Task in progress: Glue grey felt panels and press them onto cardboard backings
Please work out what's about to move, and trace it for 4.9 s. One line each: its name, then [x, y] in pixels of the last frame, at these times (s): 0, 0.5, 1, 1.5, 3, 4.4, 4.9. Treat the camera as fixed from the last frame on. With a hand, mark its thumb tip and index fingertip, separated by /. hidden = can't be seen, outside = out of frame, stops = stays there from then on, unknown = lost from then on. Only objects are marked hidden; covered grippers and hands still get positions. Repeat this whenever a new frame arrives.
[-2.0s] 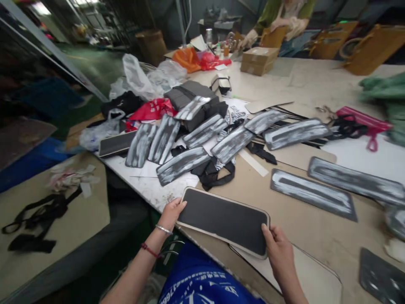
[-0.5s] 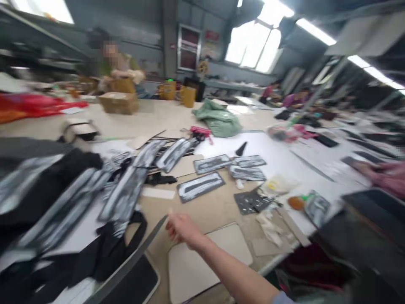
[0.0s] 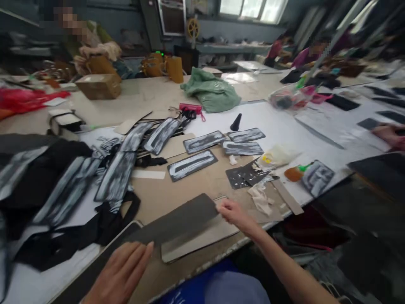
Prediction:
grey felt panel: [171, 230] [200, 228] [198, 226] [196, 226] [199, 224] stops
right hand: [216, 207]/[221, 214] [237, 230]/[237, 230] [235, 226]/[236, 229] [233, 225]/[236, 229] [235, 221]/[236, 225] [231, 215]/[232, 221] [230, 215]/[234, 221]

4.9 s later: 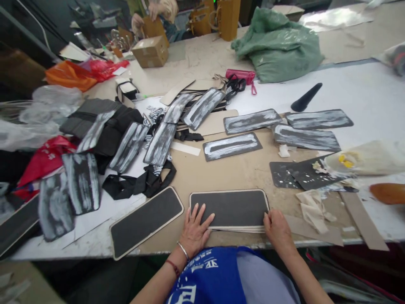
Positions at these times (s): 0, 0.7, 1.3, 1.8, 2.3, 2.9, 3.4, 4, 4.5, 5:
grey felt panel: [229, 209] [227, 208] [229, 207] [232, 208] [235, 212] [237, 218] [217, 218] [137, 223] [141, 220] [141, 220]
grey felt panel: [160, 144] [160, 144] [160, 144] [160, 144] [160, 144] [160, 144] [160, 144] [160, 144] [159, 144] [114, 151]
beige cardboard backing: [229, 209] [229, 209] [229, 209] [232, 208] [234, 213] [236, 218] [216, 218] [138, 223] [141, 220] [141, 220]
left hand: [206, 228]/[213, 215] [217, 211]/[217, 203] [221, 211]/[218, 194] [219, 209]/[217, 192] [186, 196]/[187, 190] [183, 203]/[187, 203] [166, 218]/[170, 219] [99, 246]/[104, 242] unknown
right hand: [266, 214]/[269, 222] [221, 215]/[220, 198] [255, 201]/[257, 185] [263, 199]/[262, 195] [268, 203]/[271, 197] [284, 207]/[290, 199] [249, 200]/[254, 197] [162, 191]/[162, 190] [164, 161]/[162, 164] [107, 152]/[113, 154]

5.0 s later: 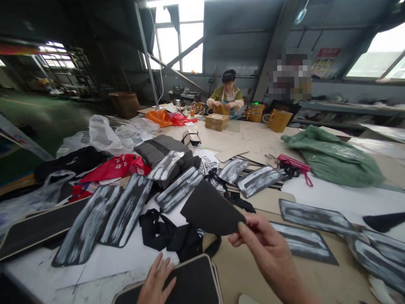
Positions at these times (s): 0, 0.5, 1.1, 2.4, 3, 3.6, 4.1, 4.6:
grey felt panel: [212, 209] outside outside outside outside outside outside outside
left hand: [158, 267]/[162, 256] outside outside outside outside outside outside outside
right hand: [239, 226]/[236, 227] outside outside outside outside outside outside outside

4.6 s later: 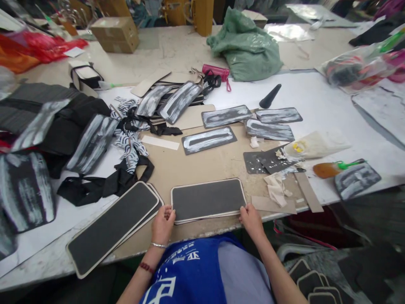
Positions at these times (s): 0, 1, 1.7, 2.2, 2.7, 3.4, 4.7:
left hand: [174, 211]/[172, 208] [174, 211]/[172, 208] [172, 212]/[173, 208] [170, 212]/[171, 209] [199, 201]/[196, 186] [200, 201]/[197, 186] [178, 202]/[174, 198]
right hand: [242, 208]/[240, 211] [248, 205]/[245, 204] [244, 205]/[244, 205] [245, 206]/[244, 205] [234, 202]/[235, 195] [240, 191]/[243, 179] [241, 193]/[241, 187]

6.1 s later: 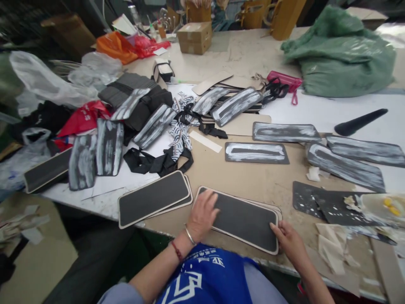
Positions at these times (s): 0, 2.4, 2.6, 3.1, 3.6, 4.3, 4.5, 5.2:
grey felt panel: [239, 219] [143, 200] stops
grey felt panel: [256, 153] [256, 153] [257, 153] [236, 154] [260, 195] [237, 219] [240, 218] [241, 217]
beige cardboard backing: [239, 219] [143, 200] stops
left hand: [218, 210]/[219, 196] [127, 215]/[129, 213] [150, 218]/[151, 213] [192, 194]/[195, 196] [211, 190]/[215, 195] [198, 205]/[197, 207] [203, 205]/[202, 208] [204, 204]/[204, 209]
right hand: [271, 225]/[277, 232] [226, 160]/[229, 159] [229, 158]/[228, 158] [236, 169]/[239, 169] [299, 243]/[299, 232] [285, 256]/[283, 255] [285, 252]/[285, 256] [284, 246]/[286, 251]

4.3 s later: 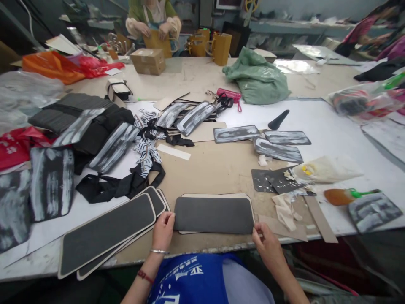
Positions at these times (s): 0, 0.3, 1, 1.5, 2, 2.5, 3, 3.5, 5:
grey felt panel: [214, 215] [217, 213] [218, 211] [218, 212] [218, 212] [218, 212] [219, 212] [217, 213] [230, 214]
beige cardboard backing: [214, 213] [214, 213] [214, 213] [214, 213] [214, 213] [214, 213] [214, 213] [214, 213] [230, 214]
left hand: [175, 214]/[175, 217] [180, 213]/[180, 216] [182, 212]/[182, 217] [181, 213]/[182, 218] [183, 213]/[183, 217] [181, 212]/[182, 217] [181, 214]/[183, 217] [184, 217]/[194, 209] [190, 200]/[194, 196]
right hand: [254, 230]/[254, 231] [255, 228]/[255, 231] [254, 224]/[256, 227] [254, 224]/[256, 227] [255, 225]/[256, 228] [254, 225]/[255, 228] [254, 224]/[256, 228] [258, 221]/[255, 216] [265, 215]/[264, 214]

